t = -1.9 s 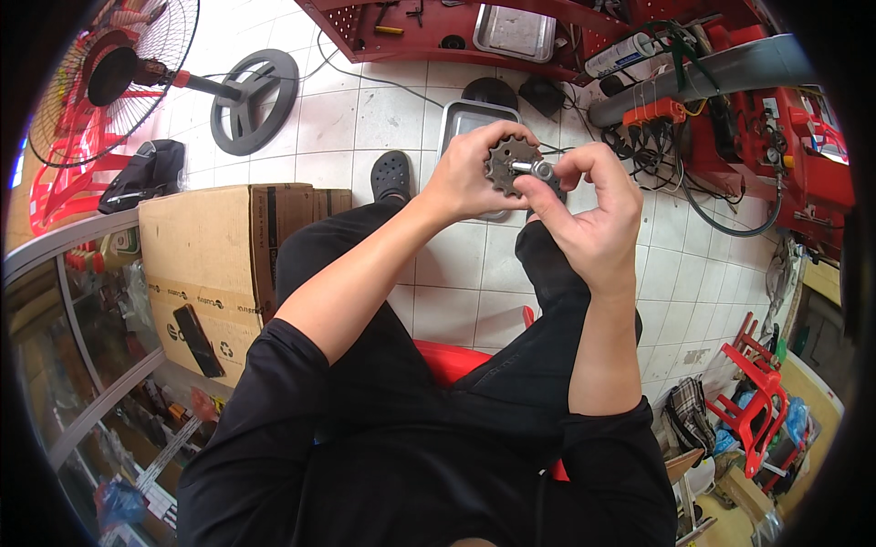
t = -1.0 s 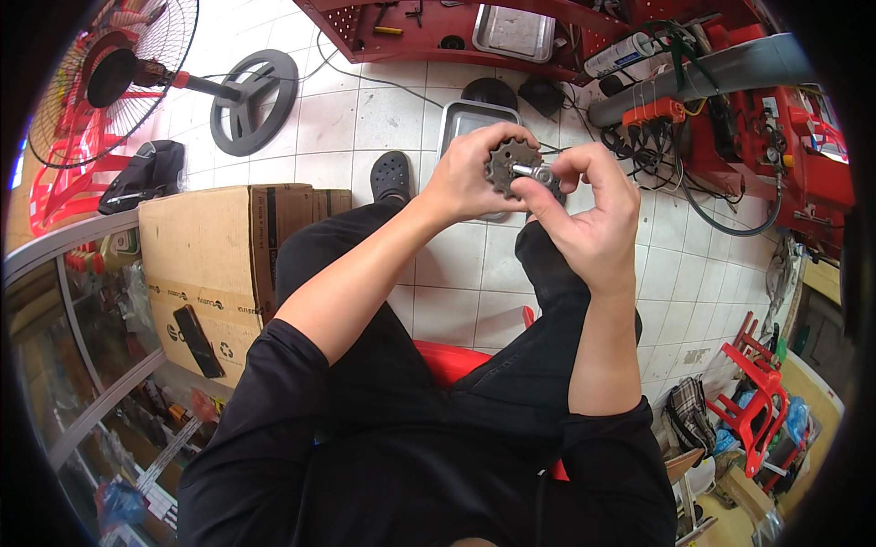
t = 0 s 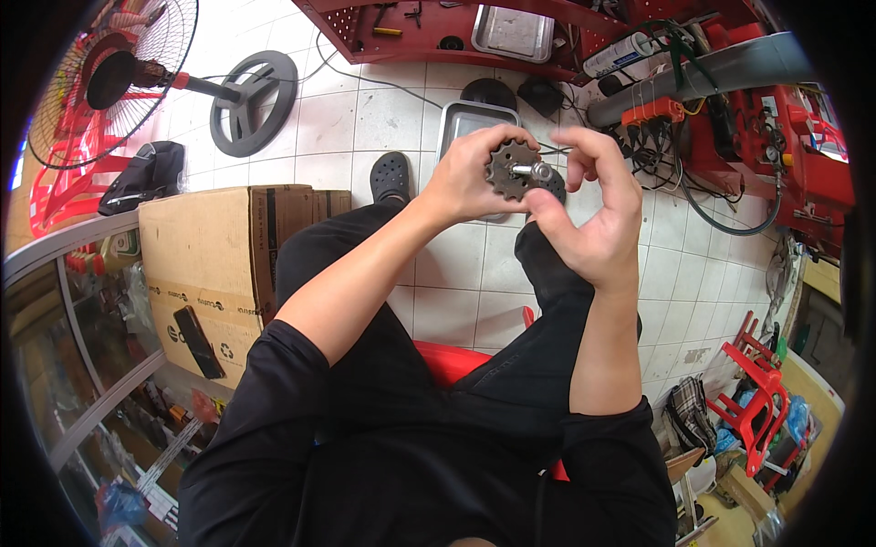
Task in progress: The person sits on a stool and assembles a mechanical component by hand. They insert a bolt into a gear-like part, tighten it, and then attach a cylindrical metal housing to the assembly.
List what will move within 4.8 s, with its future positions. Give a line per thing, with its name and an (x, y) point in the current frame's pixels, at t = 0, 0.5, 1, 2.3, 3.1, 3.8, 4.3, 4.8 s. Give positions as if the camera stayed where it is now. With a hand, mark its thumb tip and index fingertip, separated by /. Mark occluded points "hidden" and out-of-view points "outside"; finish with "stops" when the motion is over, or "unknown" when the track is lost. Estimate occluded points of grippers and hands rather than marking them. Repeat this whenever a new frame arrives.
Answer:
right hand: (527, 185)/(559, 173) (534, 185)/(558, 176) (526, 189)/(559, 174) (526, 186)/(553, 168) (526, 186)/(548, 162) (536, 185)/(545, 157) (533, 185)/(547, 165) (537, 181)/(560, 172)

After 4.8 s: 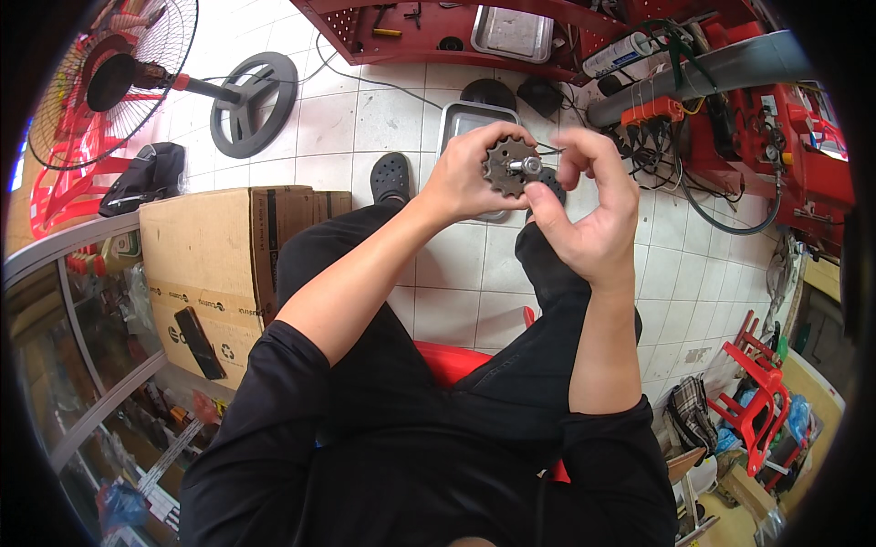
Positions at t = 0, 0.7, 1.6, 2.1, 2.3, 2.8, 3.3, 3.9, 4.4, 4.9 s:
right hand: (535, 181)/(558, 172) (519, 187)/(549, 173) (518, 186)/(548, 171) (517, 186)/(556, 176) (522, 188)/(552, 175) (528, 182)/(546, 164) (523, 191)/(549, 172) (521, 188)/(553, 171) (513, 189)/(552, 180) (528, 184)/(550, 170)

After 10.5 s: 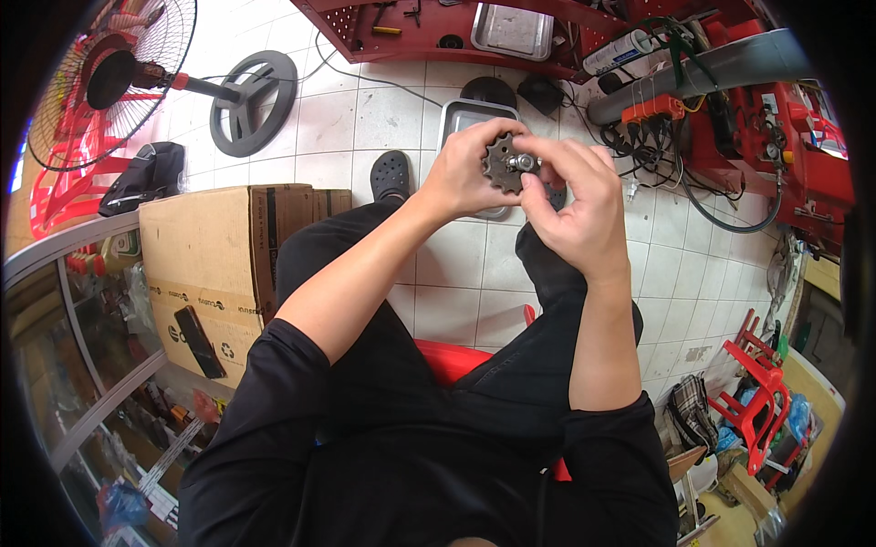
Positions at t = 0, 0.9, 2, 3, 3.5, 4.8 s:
metal cylinder assembly with sprocket ends: (508, 163) (510, 163) (511, 165) (510, 163) (510, 162) (456, 134)
silver socket-head bolt: (523, 161) (528, 166) (528, 165) (523, 163) (524, 160) (413, 74)
left hand: (531, 191)/(526, 138) (531, 192)/(527, 143) (534, 196)/(529, 142) (530, 194)/(527, 142) (532, 192)/(527, 139) (381, 70)/(458, 80)
right hand: (527, 176)/(529, 155) (536, 183)/(542, 163) (533, 181)/(539, 167) (517, 174)/(543, 170) (529, 174)/(544, 167) (490, 199)/(490, 201)

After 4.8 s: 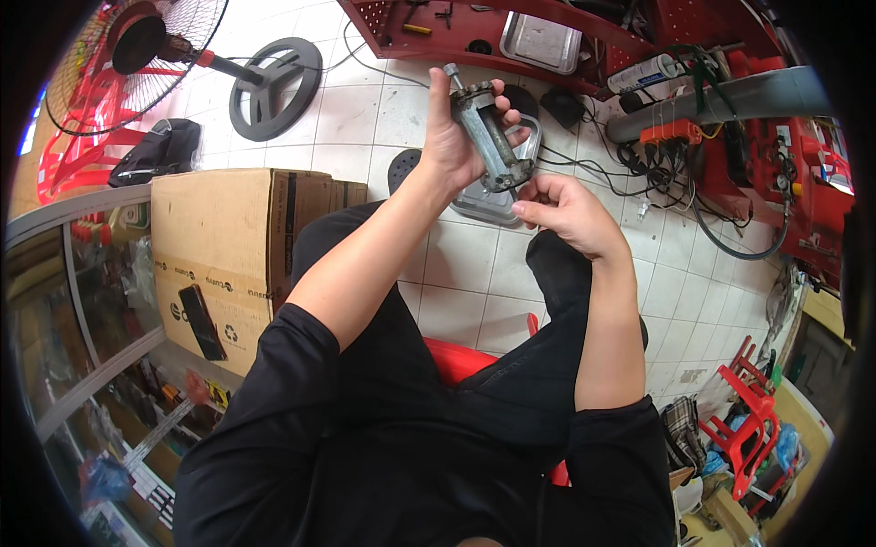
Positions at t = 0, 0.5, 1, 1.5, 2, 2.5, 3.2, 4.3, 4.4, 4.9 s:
metal cylinder assembly with sprocket ends: (489, 138) (491, 142) (489, 145) (489, 148) (533, 170) (542, 159) stops
silver socket-head bolt: (453, 75) (458, 76) (461, 76) (464, 77) (545, 165) (549, 142) (548, 144) (550, 151) (548, 150) (543, 147)
left hand: (422, 68)/(495, 86) (420, 66)/(498, 92) (424, 66)/(501, 95) (438, 69)/(508, 97) (558, 220)/(563, 144) (548, 158)/(551, 135) (546, 156)/(552, 130) (553, 169)/(548, 136) (549, 167)/(545, 136) (545, 156)/(548, 130)
right hand: (515, 205)/(514, 207) (514, 207)/(508, 207) (507, 212)/(506, 207) (502, 226)/(525, 170) (500, 204)/(505, 162) (518, 175)/(536, 141) stops

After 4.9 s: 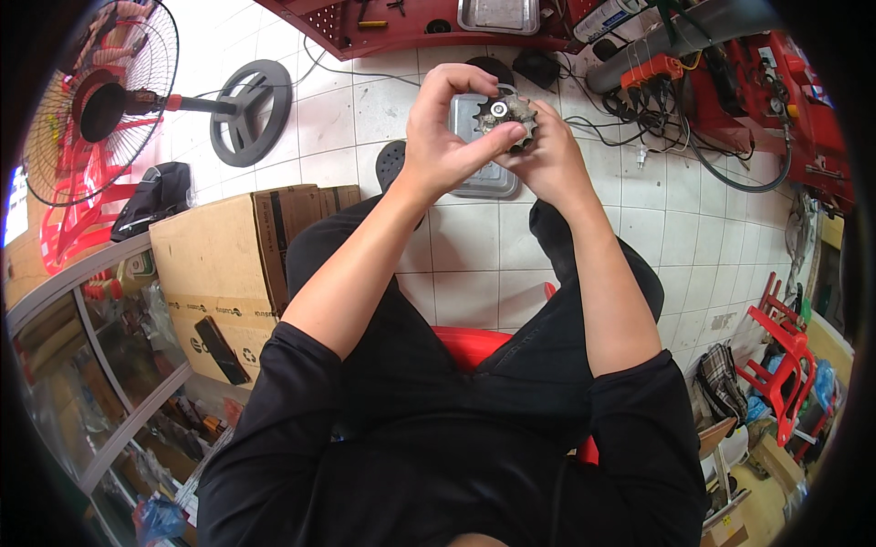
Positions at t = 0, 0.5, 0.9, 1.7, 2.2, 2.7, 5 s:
metal cylinder assembly with sprocket ends: (508, 124) (507, 126) (510, 125) (510, 127) (511, 125) (511, 124) (485, 102)
silver socket-head bolt: (500, 109) (498, 113) (503, 111) (502, 113) (504, 112) (504, 112) (485, 84)
left hand: (503, 118)/(500, 91) (501, 127)/(503, 89) (507, 130)/(501, 92) (501, 130)/(503, 89) (502, 127)/(501, 94) (503, 126)/(501, 95) (517, 124)/(470, 58)

